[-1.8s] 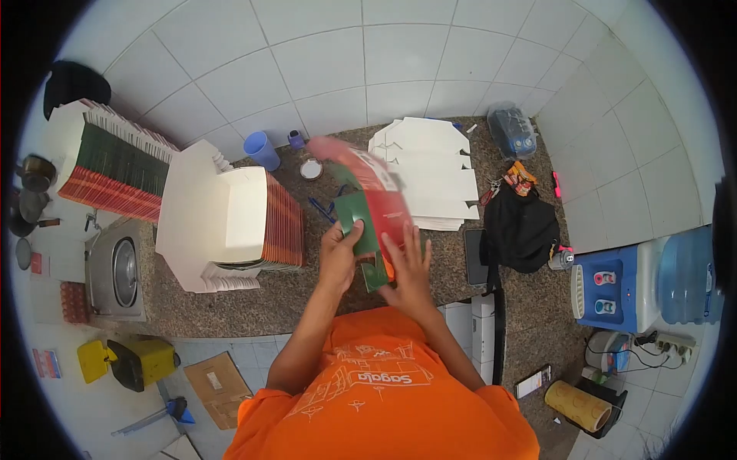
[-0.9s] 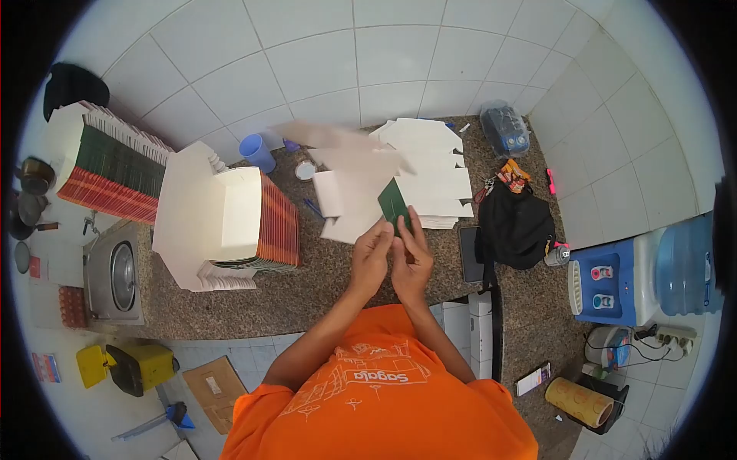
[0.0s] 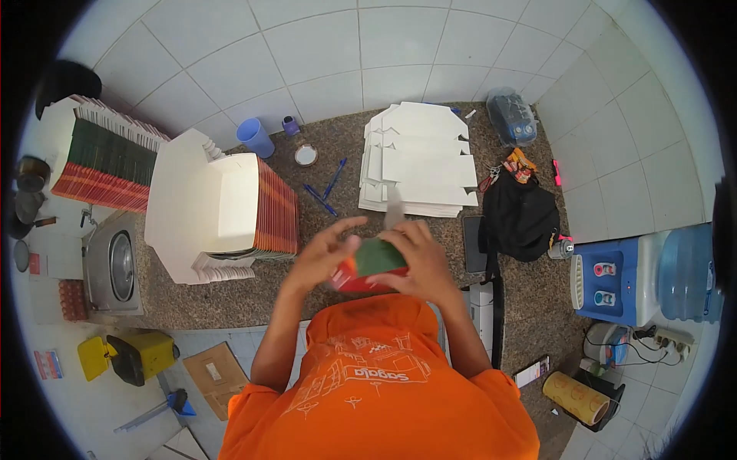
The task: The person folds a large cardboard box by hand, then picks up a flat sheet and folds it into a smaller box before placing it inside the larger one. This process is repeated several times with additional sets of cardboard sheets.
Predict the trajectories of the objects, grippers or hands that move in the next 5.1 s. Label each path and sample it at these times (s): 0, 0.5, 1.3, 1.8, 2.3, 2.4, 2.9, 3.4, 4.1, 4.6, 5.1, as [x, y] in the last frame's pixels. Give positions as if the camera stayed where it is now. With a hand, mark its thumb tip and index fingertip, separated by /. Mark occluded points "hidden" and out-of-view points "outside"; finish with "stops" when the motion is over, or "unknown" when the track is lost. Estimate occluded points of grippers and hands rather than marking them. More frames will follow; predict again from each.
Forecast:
red and green cardboard box: [371, 262] [383, 267] [359, 218] [346, 214] [391, 255] [391, 257] [377, 247] [288, 241] [200, 209] [198, 217] [196, 209]
left hand: [359, 242]/[362, 221] [371, 280]/[372, 278] [344, 223]/[350, 218] [342, 212]/[356, 217] [322, 216]/[331, 174] [348, 242]/[366, 220] [353, 264]/[366, 233] [314, 266]/[280, 221] [243, 256]/[235, 264] [239, 259]/[214, 258] [242, 251]/[198, 252]
right hand: [376, 273]/[386, 235] [399, 234]/[393, 215] [367, 276]/[372, 263] [367, 240]/[367, 225] [412, 223]/[413, 200] [399, 221]/[394, 195] [430, 200]/[435, 189] [293, 202]/[290, 185] [231, 158]/[225, 148] [244, 256]/[251, 240] [208, 263]/[209, 250]

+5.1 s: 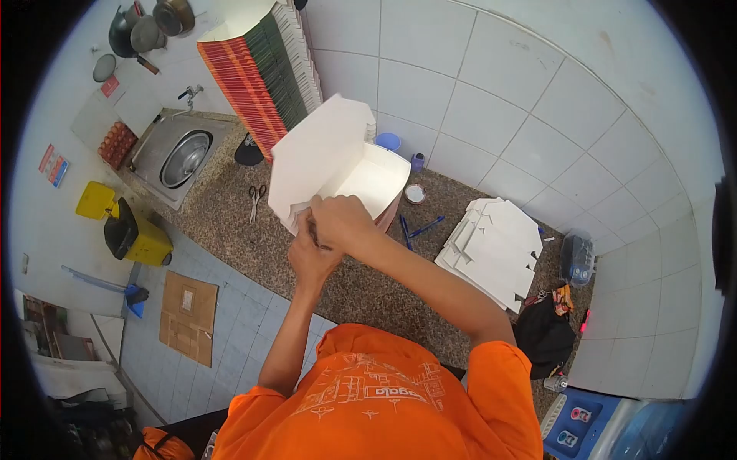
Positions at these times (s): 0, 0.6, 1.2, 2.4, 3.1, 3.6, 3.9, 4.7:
red and green cardboard box: [500, 247] [500, 247] [500, 247] [455, 266] [460, 251] [453, 229] [439, 321] [442, 295]
left hand: [350, 233]/[314, 207] [365, 244]/[368, 226] [360, 264]/[363, 248] [437, 275]/[423, 251] [472, 268]/[480, 268] [478, 284]/[478, 293] [449, 300]/[453, 306] [411, 243]/[436, 259]
right hand: [314, 221]/[322, 212] [365, 144]/[370, 150] [448, 197]/[458, 185] [469, 307]/[474, 299] [466, 298]/[486, 278] [480, 294]/[495, 273] [487, 293]/[488, 285] [476, 310]/[489, 296]

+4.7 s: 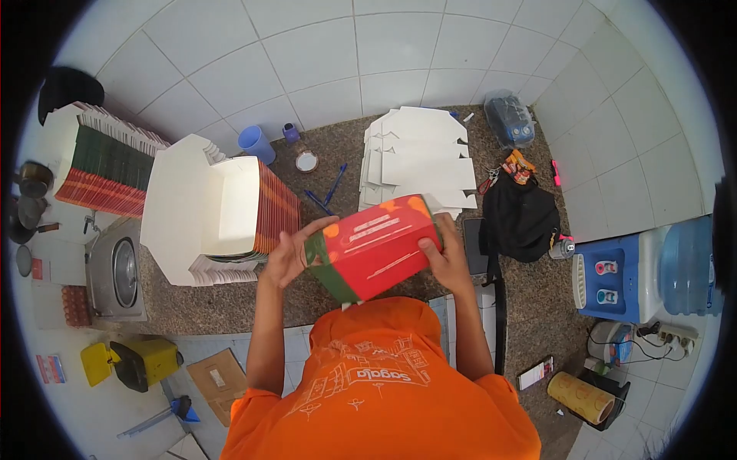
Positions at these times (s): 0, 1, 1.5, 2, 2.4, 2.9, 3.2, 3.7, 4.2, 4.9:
red and green cardboard box: [374, 247] [386, 283] [365, 252] [336, 219] [359, 216] [399, 258] [385, 238] [306, 239] [207, 206] [199, 204]
left hand: [289, 232]/[336, 223] [381, 279]/[386, 290] [360, 243]/[367, 239] [333, 212]/[345, 211] [353, 231]/[372, 230] [352, 273]/[373, 238] [362, 275]/[370, 233] [318, 267]/[280, 220] [245, 264]/[233, 265] [244, 263]/[216, 260]
right hand: [408, 248]/[417, 222] [392, 276]/[385, 263] [389, 261]/[385, 256] [364, 247]/[362, 222] [373, 230]/[385, 220] [437, 171]/[392, 189] [429, 204]/[445, 186] [305, 212]/[299, 195] [226, 168]/[224, 155] [222, 262]/[228, 243]

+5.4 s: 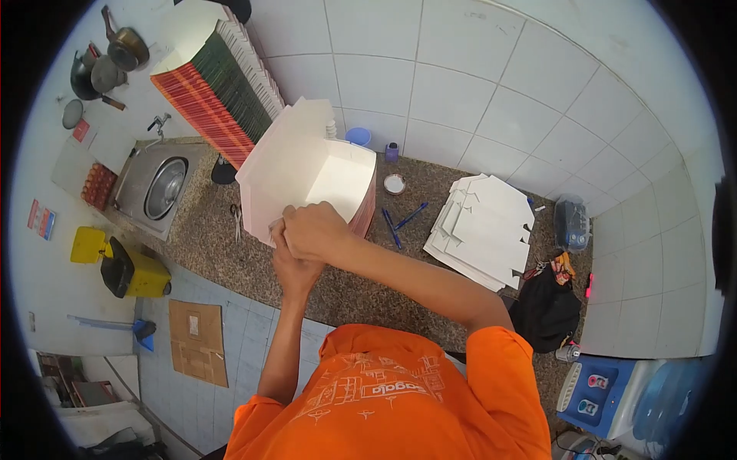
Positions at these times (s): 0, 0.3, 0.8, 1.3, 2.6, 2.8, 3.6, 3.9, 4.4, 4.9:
red and green cardboard box: [492, 227] [492, 227] [492, 227] [498, 227] [459, 239] [454, 254] [477, 222] [445, 309] [446, 294] [451, 310]
left hand: [327, 243]/[287, 218] [342, 247]/[329, 224] [344, 246]/[348, 229] [354, 250]/[356, 236] [445, 252]/[449, 246] [450, 246]/[453, 244] [459, 262]/[466, 258] [432, 285]/[439, 278] [433, 272]/[436, 268] [427, 315]/[424, 314]
right hand: [285, 232]/[299, 226] [319, 135]/[334, 133] [361, 122]/[356, 121] [477, 269]/[476, 238] [449, 292]/[457, 272] [489, 296]/[483, 282] [473, 279]/[479, 264] [452, 299]/[453, 289] [444, 304]/[460, 278] [462, 285]/[458, 268]

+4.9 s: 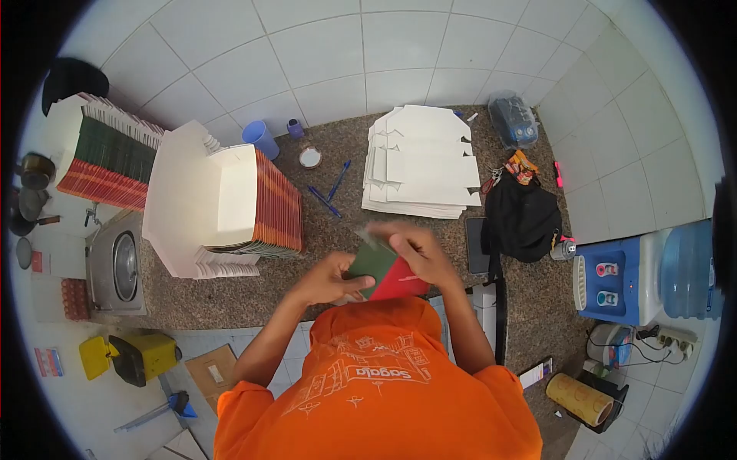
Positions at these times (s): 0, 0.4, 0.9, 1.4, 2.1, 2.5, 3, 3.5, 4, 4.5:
red and green cardboard box: [385, 270] [380, 269] [362, 210] [345, 211] [358, 197] [318, 208] [194, 203] [196, 197] stops
left hand: [374, 280]/[374, 279] [367, 264]/[373, 274] [355, 225]/[360, 217] [354, 217]/[371, 226] [355, 262]/[347, 215] [354, 294]/[348, 235] [252, 254]/[234, 241] [243, 252]/[233, 258] [237, 254]/[213, 255] [239, 251]/[196, 246]
right hand: [395, 235]/[386, 218] [389, 252]/[387, 238] [365, 274]/[373, 259] [369, 236]/[372, 223] [448, 154]/[405, 153] [373, 153]/[373, 136] [224, 165]/[220, 154] [231, 151]/[225, 143] [229, 250]/[246, 237] [206, 260]/[208, 246]

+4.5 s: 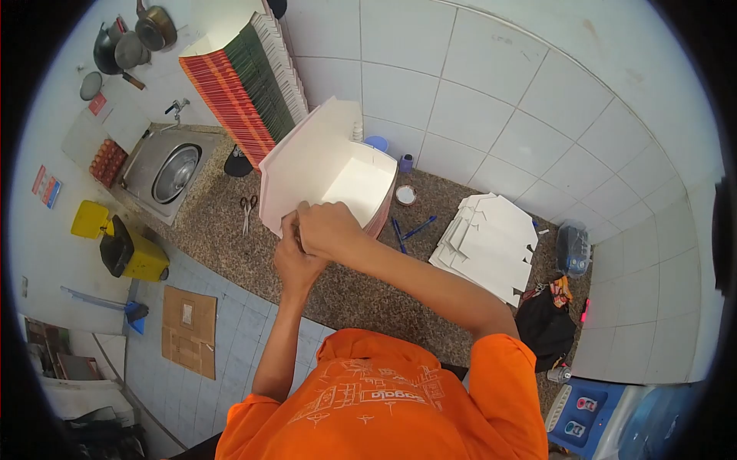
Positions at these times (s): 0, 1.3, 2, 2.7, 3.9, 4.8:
red and green cardboard box: [495, 244] [498, 246] [455, 251] [477, 222] [478, 231] [443, 320]
left hand: [334, 238]/[300, 210] [356, 240]/[357, 231] [424, 266]/[426, 262] [451, 245]/[453, 241] [473, 258]/[483, 265] [443, 299]/[452, 287]
right hand: [301, 227]/[310, 217] [465, 285]/[469, 250] [446, 310]/[449, 300] [448, 303]/[465, 281] [471, 296]/[485, 280] [451, 311]/[457, 302]

